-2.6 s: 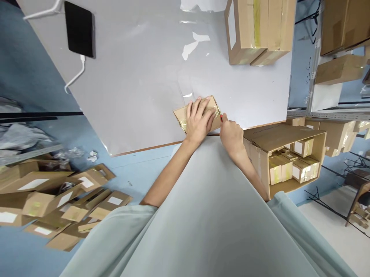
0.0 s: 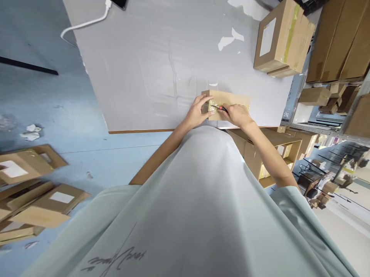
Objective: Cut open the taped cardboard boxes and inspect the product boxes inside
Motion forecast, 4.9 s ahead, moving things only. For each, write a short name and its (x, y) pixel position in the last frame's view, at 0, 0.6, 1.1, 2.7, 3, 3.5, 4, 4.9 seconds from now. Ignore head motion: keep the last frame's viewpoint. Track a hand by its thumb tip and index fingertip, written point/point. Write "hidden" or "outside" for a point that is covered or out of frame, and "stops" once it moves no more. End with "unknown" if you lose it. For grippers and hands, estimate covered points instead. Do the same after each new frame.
small taped cardboard box: (227, 105) (228, 104) (227, 104) (224, 107) (224, 107) (224, 106) (223, 107) (235, 105)
red and black utility knife: (226, 111) (221, 103) (224, 105) hidden (257, 114) (254, 114) (258, 108) (256, 105)
left hand: (215, 114)/(212, 98) (214, 112)/(210, 96) (214, 110)/(207, 96) (217, 95)/(208, 99) (217, 96)/(208, 99) (218, 95)/(209, 99) (215, 94)/(205, 98) (217, 97)/(212, 98)
right hand: (220, 110)/(224, 109) (219, 105)/(218, 104) (218, 108)/(218, 106) unknown

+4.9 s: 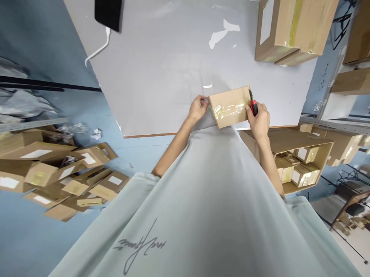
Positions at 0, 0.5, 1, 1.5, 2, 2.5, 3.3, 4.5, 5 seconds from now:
red and black utility knife: (254, 105) (234, 117) (225, 119) (220, 115) (222, 128) (245, 123) (254, 102) stops
left hand: (211, 99)/(208, 100) (215, 101)/(214, 96) (216, 101)/(215, 97) (217, 98)/(216, 96) (216, 97)/(217, 95) (220, 99)/(224, 93) (250, 109)/(249, 106) stops
right hand: (246, 106)/(250, 102) (229, 115)/(230, 118) (220, 119)/(222, 122) (216, 118)/(222, 120) (219, 131)/(223, 132) (243, 125)/(244, 128) (252, 103)/(251, 107) (252, 107)/(254, 109) (253, 109)/(255, 111)

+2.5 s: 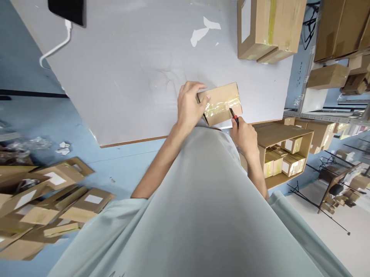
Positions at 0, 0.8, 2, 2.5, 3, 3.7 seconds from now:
red and black utility knife: (235, 119) (243, 98) (242, 100) (243, 101) (243, 109) (258, 101)
left hand: (208, 96)/(211, 90) (238, 104)/(237, 102) (236, 104)/(238, 102) (236, 105)/(239, 103) (235, 106)/(237, 104) (218, 107)/(208, 93)
right hand: (233, 121)/(234, 124) (240, 99)/(239, 104) (240, 102)/(242, 105) (241, 104)/(243, 107) (241, 110)/(243, 113) (256, 103)/(255, 105)

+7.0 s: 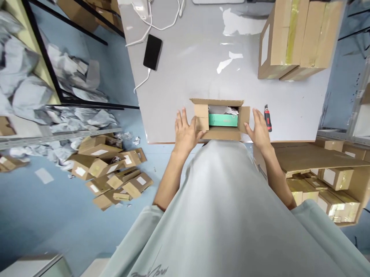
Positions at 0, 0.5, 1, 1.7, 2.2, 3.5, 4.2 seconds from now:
small taped cardboard box: (221, 120) (222, 120) (221, 121) (221, 121) (221, 117) (215, 112) (215, 112)
green and pink product box: (223, 120) (223, 120) (223, 120) (224, 119) (222, 119) (189, 104) (173, 111)
left hand: (205, 131)/(199, 118) (215, 131)/(213, 124) (202, 134)/(199, 122) (220, 121)/(225, 115) (217, 125)/(222, 115) (146, 95)/(170, 104) (155, 106)/(163, 90)
right hand: (244, 123)/(251, 108) (245, 124)/(245, 111) (232, 134)/(241, 117) (235, 133)/(240, 118) (238, 128)/(246, 112) (198, 140)/(206, 113) (182, 146)/(202, 121)

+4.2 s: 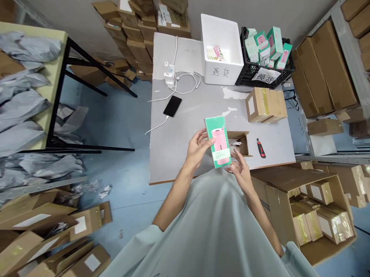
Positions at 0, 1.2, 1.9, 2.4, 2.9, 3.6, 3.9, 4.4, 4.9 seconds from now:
green and pink product box: (219, 142) (248, 141) (265, 137) (263, 144) (260, 140) (261, 146) (255, 143) (262, 142) (262, 149)
left hand: (215, 139)/(209, 130) (253, 142)/(241, 136) (265, 142)/(252, 135) (269, 146)/(258, 141) (272, 145)/(253, 132) (261, 148)/(256, 143) (260, 146)/(243, 134) (265, 147)/(249, 135) (263, 149)/(257, 145)
right hand: (228, 165)/(232, 148) (264, 156)/(254, 147) (272, 154)/(261, 144) (275, 158)/(261, 157) (259, 160)/(265, 143) (273, 162)/(260, 157) (269, 159)/(262, 144) (264, 160)/(262, 146) (273, 164)/(260, 161)

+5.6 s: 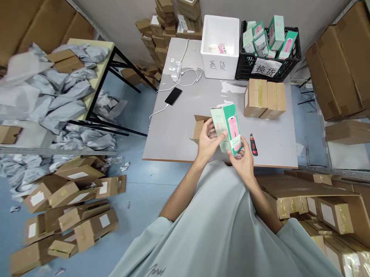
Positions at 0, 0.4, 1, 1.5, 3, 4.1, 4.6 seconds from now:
green and pink product box: (227, 129) (229, 133) (226, 126) (226, 130) (224, 141) (224, 134) (240, 116)
left hand: (227, 131)/(215, 118) (217, 129)/(223, 129) (225, 126)/(212, 114) (221, 127)/(218, 120) (211, 113)/(214, 122) (221, 118)/(220, 116) (235, 126)/(231, 120)
right hand: (227, 151)/(240, 135) (237, 151)/(229, 148) (230, 148)/(239, 134) (230, 147)/(231, 136) (237, 148)/(224, 157) (225, 152)/(222, 139) (241, 130)/(239, 121)

